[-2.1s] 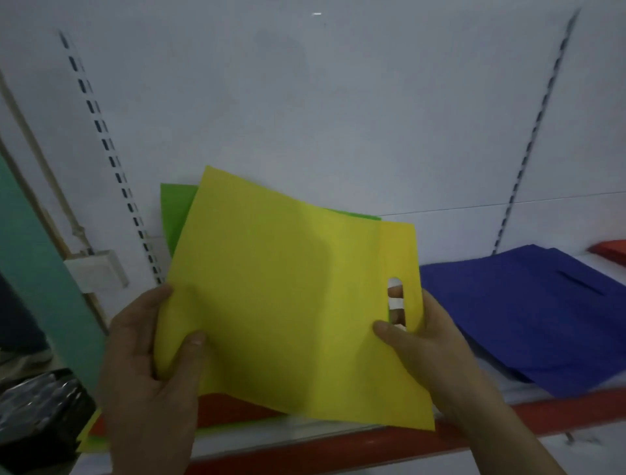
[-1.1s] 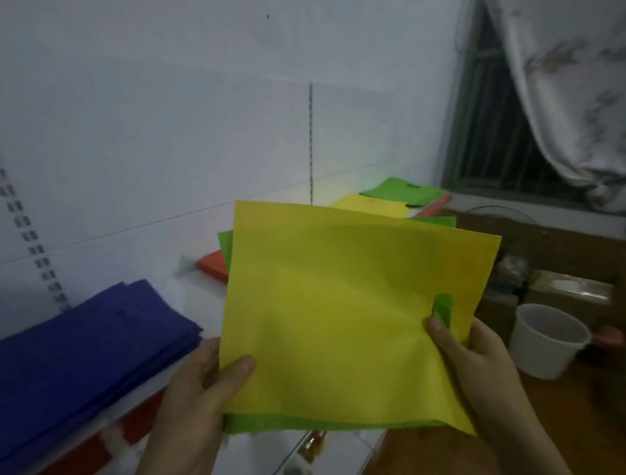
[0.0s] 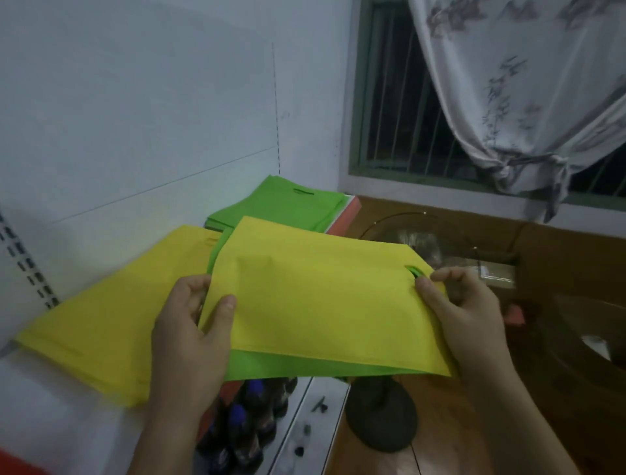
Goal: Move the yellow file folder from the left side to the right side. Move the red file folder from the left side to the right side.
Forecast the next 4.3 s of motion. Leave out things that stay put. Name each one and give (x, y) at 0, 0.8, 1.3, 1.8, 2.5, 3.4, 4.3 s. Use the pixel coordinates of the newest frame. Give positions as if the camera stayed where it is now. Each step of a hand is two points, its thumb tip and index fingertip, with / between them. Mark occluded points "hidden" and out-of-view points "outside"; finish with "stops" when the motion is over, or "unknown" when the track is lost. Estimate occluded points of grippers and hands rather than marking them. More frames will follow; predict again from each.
yellow file folder: (328, 294) (299, 176) (290, 212) (264, 213) (181, 284) stops
green file folder: (293, 366) (299, 220) (300, 245) (286, 210) stops
left hand: (233, 301)/(223, 288) (276, 193)/(277, 181) (274, 220)/(274, 218) (238, 232)/(235, 232) (127, 376)/(83, 365) unknown
right hand: (420, 278)/(429, 273) (340, 153)/(339, 139) (315, 188)/(317, 184) (299, 184)/(302, 181) (241, 229)/(239, 216) unknown

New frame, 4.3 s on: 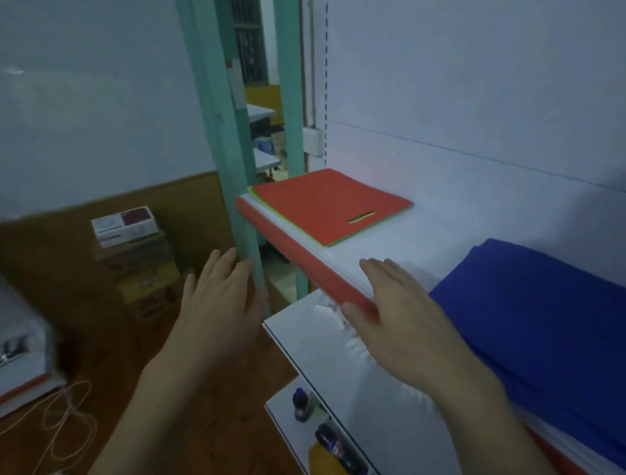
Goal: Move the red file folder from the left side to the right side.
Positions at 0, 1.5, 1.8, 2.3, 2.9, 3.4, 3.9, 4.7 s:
red file folder: (331, 203) (332, 203) (333, 204) (335, 195) (402, 188) (475, 225) hidden hidden
green file folder: hidden (292, 158) (292, 158) (298, 225) (342, 234) (385, 249) hidden hidden
yellow file folder: hidden (231, 139) (231, 139) (231, 139) (310, 226) (445, 258) stops
left hand: (264, 282)/(252, 250) (302, 204)/(309, 180) (299, 199)/(305, 184) (300, 195)/(301, 186) (345, 182)/(346, 164) (394, 198)/(422, 139) unknown
right hand: (343, 296)/(356, 259) (338, 221)/(346, 207) (338, 220)/(345, 207) (350, 226)/(351, 205) (444, 248)/(450, 229) (544, 327)/(576, 291) unknown

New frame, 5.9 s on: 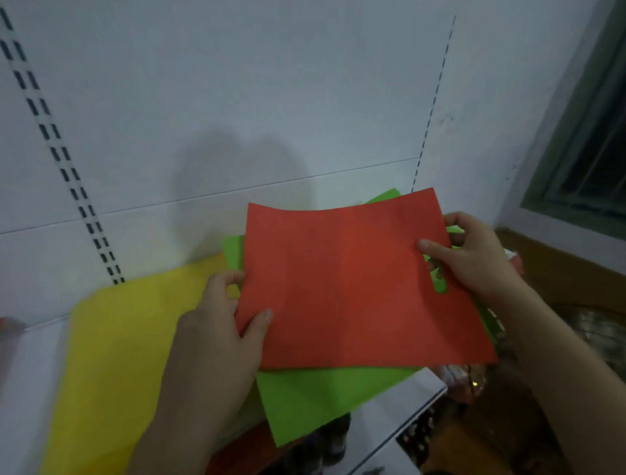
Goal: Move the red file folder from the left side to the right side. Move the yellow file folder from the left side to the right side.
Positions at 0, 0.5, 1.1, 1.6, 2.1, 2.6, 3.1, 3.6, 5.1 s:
red file folder: (352, 286) (414, 238) (340, 227) outside outside hidden hidden hidden hidden
green file folder: (328, 397) (425, 288) (319, 275) stops
left hand: (274, 312)/(255, 278) (377, 253)/(364, 253) (273, 257)/(259, 229) outside unknown
right hand: (419, 245)/(430, 233) (438, 206)/(443, 206) (382, 181)/(391, 160) (137, 269)/(131, 266) outside outside unknown

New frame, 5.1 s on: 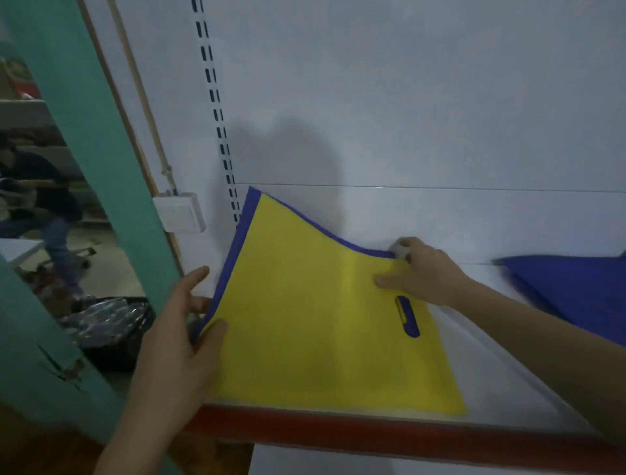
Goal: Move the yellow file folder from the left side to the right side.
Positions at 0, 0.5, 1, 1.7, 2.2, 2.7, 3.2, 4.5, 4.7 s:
yellow file folder: (318, 318) (309, 288) (525, 312) outside outside outside outside outside outside
blue file folder: (238, 245) (309, 167) (454, 187) (482, 267) (540, 288) stops
right hand: (371, 281)/(387, 255) (418, 276)/(405, 261) outside outside outside outside outside outside outside

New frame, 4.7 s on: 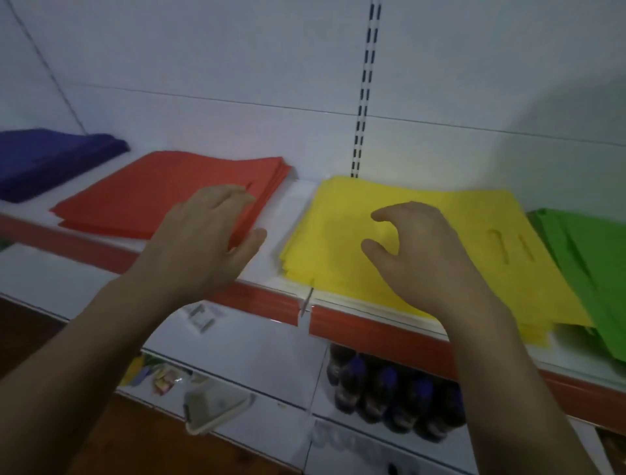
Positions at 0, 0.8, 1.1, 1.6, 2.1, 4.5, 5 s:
left hand: (261, 232)/(249, 206) outside outside outside outside unknown
right hand: (365, 237)/(374, 213) outside outside outside outside unknown

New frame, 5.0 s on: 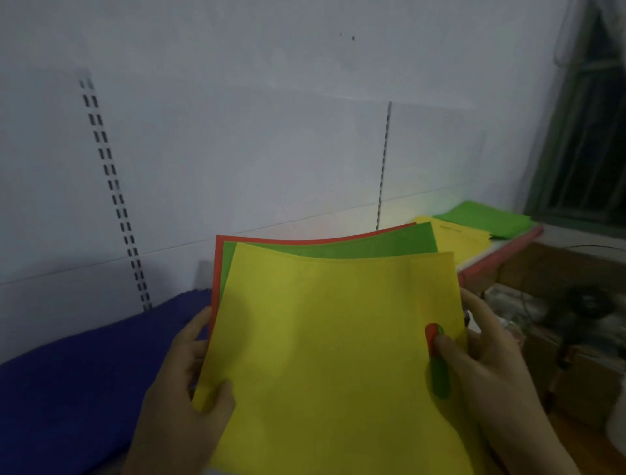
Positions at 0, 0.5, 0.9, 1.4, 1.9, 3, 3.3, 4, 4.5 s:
yellow file folder: (333, 367) (372, 287) (362, 276) (352, 280) (372, 259) (477, 226) (496, 217) (487, 217) (442, 234)
green file folder: (362, 247) (379, 205) (366, 211) (356, 225) (329, 230) (474, 187) (483, 186) (509, 236) (509, 236)
red file folder: (318, 241) (348, 205) (294, 248) (358, 325) stops
left hand: (238, 385)/(219, 310) (303, 301)/(310, 276) (308, 272)/(311, 279) (317, 281)/(310, 285) (344, 261)/(342, 260) (460, 225)/(449, 206) (486, 216)/(478, 209) (477, 213)/(470, 206) (433, 235)/(435, 233)
right hand: (432, 327)/(440, 289) (428, 252)/(427, 242) (402, 240)/(400, 236) (384, 246)/(383, 244) (406, 231)/(404, 227) (500, 205)/(501, 198) (510, 198)/(512, 194) (500, 198)/(502, 198) (457, 210)/(460, 207)

